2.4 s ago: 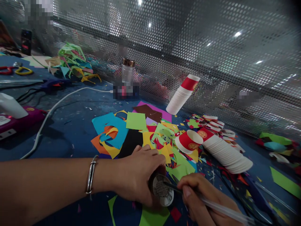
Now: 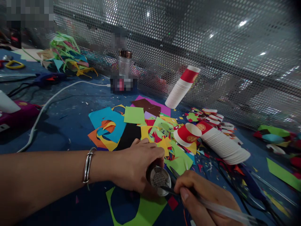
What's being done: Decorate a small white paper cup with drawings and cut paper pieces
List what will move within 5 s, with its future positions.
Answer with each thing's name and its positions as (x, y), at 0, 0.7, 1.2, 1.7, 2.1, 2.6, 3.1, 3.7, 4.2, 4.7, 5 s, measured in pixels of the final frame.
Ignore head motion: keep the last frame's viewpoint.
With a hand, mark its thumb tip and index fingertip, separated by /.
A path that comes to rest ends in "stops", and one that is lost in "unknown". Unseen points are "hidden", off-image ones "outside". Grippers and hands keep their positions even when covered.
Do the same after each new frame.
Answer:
clear pen with black ends: hidden (216, 200) (211, 197) (209, 196) (208, 196) (205, 196) (202, 201) (210, 206) (203, 200) (210, 198) (215, 202)
left hand: (160, 204)/(160, 170) (157, 202)/(159, 169) (156, 199)/(160, 170) (154, 199)/(160, 170) (154, 199)/(160, 170) (157, 202)/(160, 171) (156, 202)/(160, 170) (159, 202)/(160, 170) (158, 204)/(160, 170) (159, 199)/(160, 170) (159, 203)/(158, 170)

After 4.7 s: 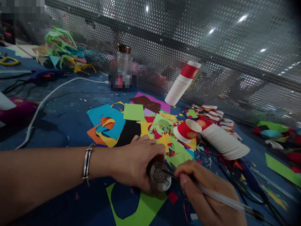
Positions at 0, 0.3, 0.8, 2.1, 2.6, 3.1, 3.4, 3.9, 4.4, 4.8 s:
clear pen with black ends: (210, 193) (215, 196) (217, 202) (211, 195) (217, 201) (206, 198) (203, 194) (207, 192) (213, 197) (214, 201)
right hand: (183, 173)/(177, 181) (186, 175)/(181, 184) (189, 181)/(182, 194) (182, 174)/(175, 182) (188, 180)/(181, 191) (179, 178)/(172, 189) (178, 176)/(169, 183) (181, 171)/(174, 179) (186, 176)/(179, 185) (184, 178)/(179, 190)

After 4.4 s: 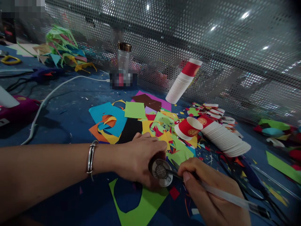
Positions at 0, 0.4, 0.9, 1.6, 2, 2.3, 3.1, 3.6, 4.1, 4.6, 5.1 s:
small white paper cup with drawing: (161, 172) (161, 172) (162, 172) (163, 173) (163, 173) (162, 174) (172, 149) (172, 152) (169, 186) (160, 184) (161, 184)
clear pen with black ends: (215, 191) (216, 195) (208, 190) (206, 186) (211, 190) (213, 189) (216, 175) (216, 174) (199, 183) (230, 196) (216, 194)
left hand: (159, 191)/(162, 163) (160, 193)/(162, 163) (160, 193)/(162, 162) (159, 192)/(164, 162) (158, 194)/(163, 163) (159, 195)/(164, 165) (167, 160)/(172, 142) (181, 157)/(170, 146) (158, 211)/(167, 169) (154, 209)/(163, 168) (155, 206)/(161, 170)
right hand: (187, 171)/(181, 180) (186, 173)/(181, 185) (181, 173)/(176, 185) (182, 168)/(177, 175) (185, 171)/(180, 181) (188, 172)/(182, 184) (188, 154)/(185, 148) (187, 153)/(184, 150) (174, 169)/(171, 170) (192, 165)/(179, 167) (185, 177)/(181, 189)

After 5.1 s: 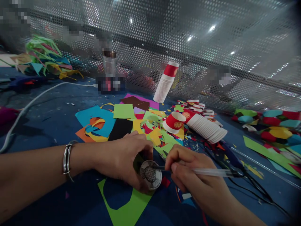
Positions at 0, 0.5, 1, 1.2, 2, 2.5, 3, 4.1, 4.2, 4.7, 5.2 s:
clear pen with black ends: (196, 171) (194, 171) (194, 174) (193, 175) (192, 176) (195, 178) (191, 178) (191, 175) (195, 175) stops
right hand: (171, 162)/(168, 174) (171, 161)/(168, 172) (170, 161)/(166, 174) (169, 164)/(165, 176) (167, 163)/(163, 175) (169, 163)/(164, 176) (167, 163)/(162, 175) (168, 163)/(163, 174) (171, 163)/(165, 175) stops

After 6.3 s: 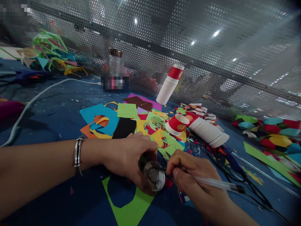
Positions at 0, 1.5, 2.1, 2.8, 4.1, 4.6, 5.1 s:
small white paper cup with drawing: (154, 176) (154, 170) (153, 170) (152, 168) (150, 169) stops
clear pen with black ends: (198, 180) (203, 168) (180, 171) (174, 176) (172, 177) stops
left hand: (150, 198)/(154, 165) (153, 189)/(152, 159) (152, 190)/(151, 158) (149, 187)/(152, 157) (146, 186)/(150, 158) stops
right hand: (174, 167)/(169, 178) (179, 154)/(173, 159) (167, 158)/(159, 153) (167, 165)/(157, 160) (167, 166)/(155, 160) stops

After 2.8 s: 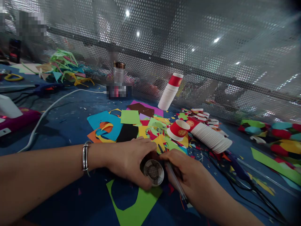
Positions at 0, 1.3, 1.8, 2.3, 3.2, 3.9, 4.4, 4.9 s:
clear pen with black ends: (175, 181) (173, 182) (173, 181) (173, 181) (173, 182) (173, 182) (172, 181) (164, 187)
left hand: (150, 191)/(153, 162) (147, 189)/(151, 163) (147, 189)/(151, 163) (147, 188)/(151, 163) (146, 191)/(152, 164) (146, 191)/(152, 163) (146, 193)/(153, 164) (145, 193)/(153, 164)

